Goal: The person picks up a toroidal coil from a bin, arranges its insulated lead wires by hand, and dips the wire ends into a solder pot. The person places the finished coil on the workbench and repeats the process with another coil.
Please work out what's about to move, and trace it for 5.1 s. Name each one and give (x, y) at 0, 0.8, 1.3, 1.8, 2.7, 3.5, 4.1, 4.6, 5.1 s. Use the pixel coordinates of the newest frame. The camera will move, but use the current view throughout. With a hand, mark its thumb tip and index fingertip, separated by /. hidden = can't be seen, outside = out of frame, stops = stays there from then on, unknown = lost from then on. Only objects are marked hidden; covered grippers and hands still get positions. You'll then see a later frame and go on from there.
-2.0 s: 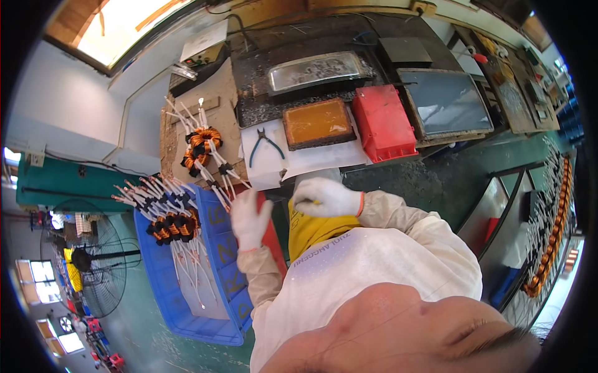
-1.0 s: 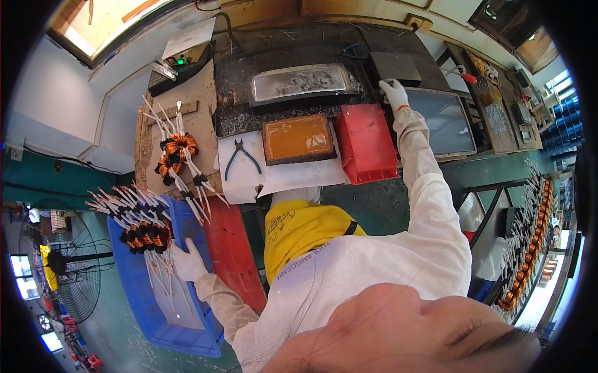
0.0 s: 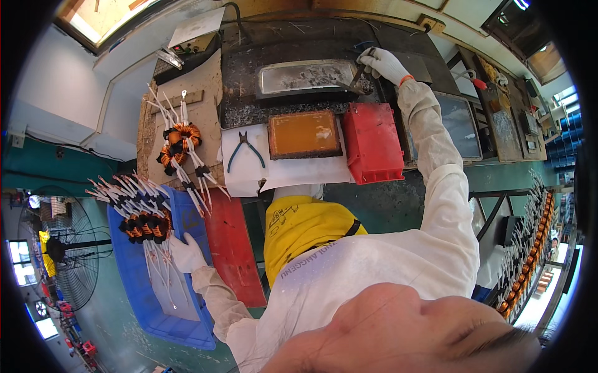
flat metal scraper: (358, 74) (379, 61) (375, 74) (377, 72) (381, 77) (392, 78) (402, 95) hidden hidden
left hand: (185, 235)/(172, 236) (186, 235)/(172, 235) (185, 234)/(171, 234) (185, 235)/(171, 234) (185, 235)/(170, 234) (185, 233)/(172, 232) (188, 232)/(176, 234) (190, 228)/(179, 230) (187, 236)/(185, 235)
right hand: (364, 59)/(363, 61) (378, 60)/(376, 62) (388, 62)/(382, 65) (394, 60)/(389, 62) (402, 72)/(397, 71) (412, 78)/(407, 77) (419, 85)/(421, 82) (400, 102)/(394, 96) (388, 122)/(383, 117)

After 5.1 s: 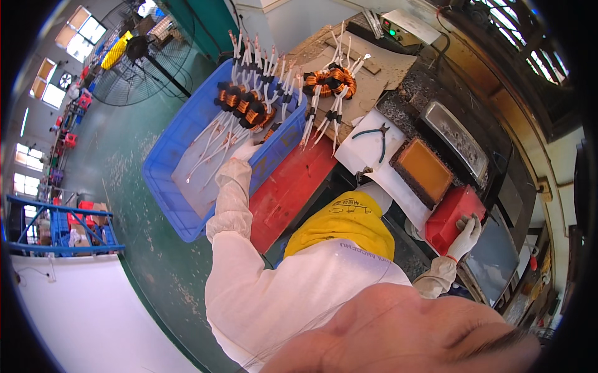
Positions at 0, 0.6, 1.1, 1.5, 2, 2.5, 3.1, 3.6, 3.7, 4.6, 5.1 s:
copper toroidal coil with white leads: (256, 116) (259, 127) (254, 125) (343, 206) (360, 220) (350, 212) (352, 214) (349, 216) (350, 217) (353, 213) (356, 209)
left hand: (267, 143)/(262, 141) (262, 143)/(253, 139) (246, 132)/(233, 126) (327, 212)/(330, 191) (352, 219)/(355, 209) (346, 223)/(349, 208) (330, 176)/(336, 176) (324, 166)/(329, 181) (322, 165)/(329, 181) (326, 145)/(332, 147) (297, 177)/(309, 190)
right hand: (474, 223)/(474, 217) (471, 220)/(471, 214) (473, 210)/(479, 199) (359, 226)/(369, 192) (360, 238)/(373, 212) (345, 220)/(353, 198) (347, 227)/(355, 201) (345, 227)/(349, 204) (346, 227)/(350, 204) (346, 222)/(353, 201) (351, 217)/(358, 199)

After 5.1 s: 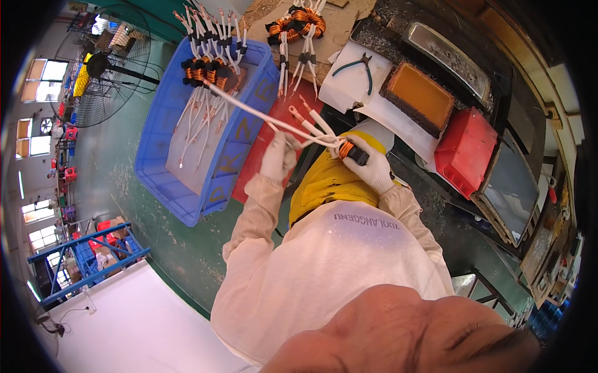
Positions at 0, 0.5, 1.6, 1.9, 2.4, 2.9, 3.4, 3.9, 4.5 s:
copper toroidal coil with white leads: (351, 151) (351, 151) (351, 153) (353, 148) (362, 140) (460, 166) (479, 147) (482, 142) (478, 134)
left hand: (280, 132)/(296, 142) (279, 139)/(296, 144) (245, 124)/(257, 127) (304, 171)/(311, 181) (290, 162)/(302, 168) (371, 143)/(380, 151) (421, 130)/(429, 136) (426, 125)/(431, 123) (421, 128)/(425, 124)
right hand: (347, 161)/(351, 140) (346, 161)/(350, 139) (346, 166)/(356, 139) (347, 162)/(361, 138) (355, 156)/(370, 131) (447, 177)/(470, 158) (472, 159)/(488, 141) (474, 156)/(490, 139) (472, 149)/(485, 133)

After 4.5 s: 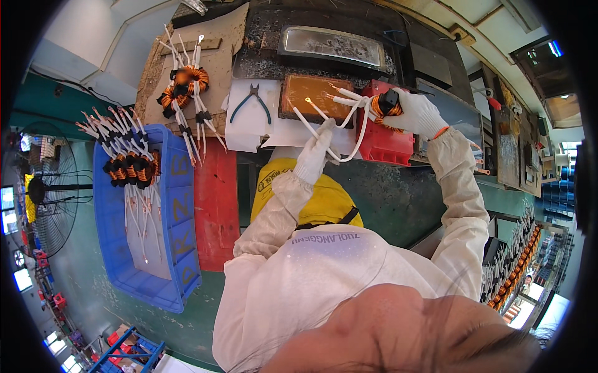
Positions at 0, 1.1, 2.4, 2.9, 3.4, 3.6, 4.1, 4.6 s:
copper toroidal coil with white leads: (387, 105) (395, 112) (394, 111) (396, 111) (399, 113) stops
left hand: (328, 131)/(332, 123) (320, 112)/(341, 115) (318, 113)/(338, 116) (319, 105)/(338, 108) (317, 107)/(332, 109) (329, 110)/(341, 111) (321, 107)/(336, 108) (342, 98)/(355, 99)
right hand: (387, 123)/(395, 99) (392, 125)/(404, 102) (392, 124)/(404, 101) (398, 125)/(410, 82) (400, 121)/(410, 83) (398, 121)/(409, 83) (401, 119)/(416, 85) (404, 120)/(418, 87)

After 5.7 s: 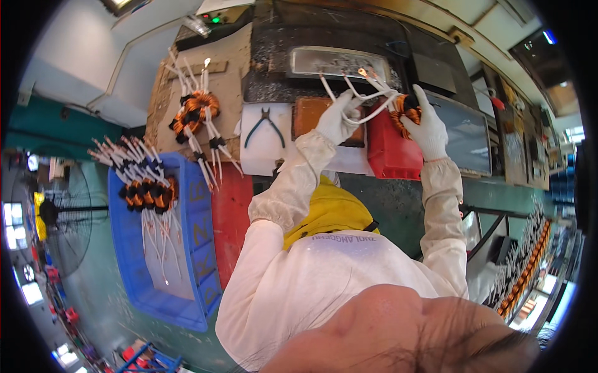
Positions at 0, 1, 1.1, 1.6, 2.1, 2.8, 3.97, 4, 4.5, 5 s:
copper toroidal coil with white leads: (406, 112) (396, 97) (395, 95) (394, 97) (390, 90) (395, 91) stops
left hand: (347, 94)/(351, 94) (344, 79)/(348, 78) (343, 79)/(348, 77) (341, 80)/(345, 79) stops
right hand: (406, 120)/(417, 86) (398, 101)/(403, 70) (397, 100)/(401, 68) (393, 100)/(398, 69) (389, 97)/(396, 70) (394, 93)/(396, 64) stops

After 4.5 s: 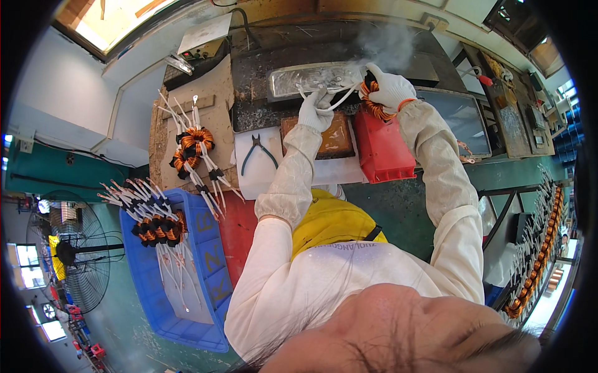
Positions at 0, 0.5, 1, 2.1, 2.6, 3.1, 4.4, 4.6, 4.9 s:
copper toroidal coil with white leads: (374, 94) (374, 95) (374, 95) (384, 109) (396, 124) (406, 138) stops
left hand: (318, 91)/(325, 89) (317, 91)/(325, 89) (317, 91)/(325, 89) (324, 94)/(332, 92) (335, 102)/(343, 98) (354, 111)/(356, 108) (377, 180)/(384, 166) stops
right hand: (374, 96)/(371, 66) (374, 96)/(371, 66) (374, 96)/(370, 66) (387, 114)/(391, 83) (396, 138)/(404, 107) (399, 151)/(422, 136) stops

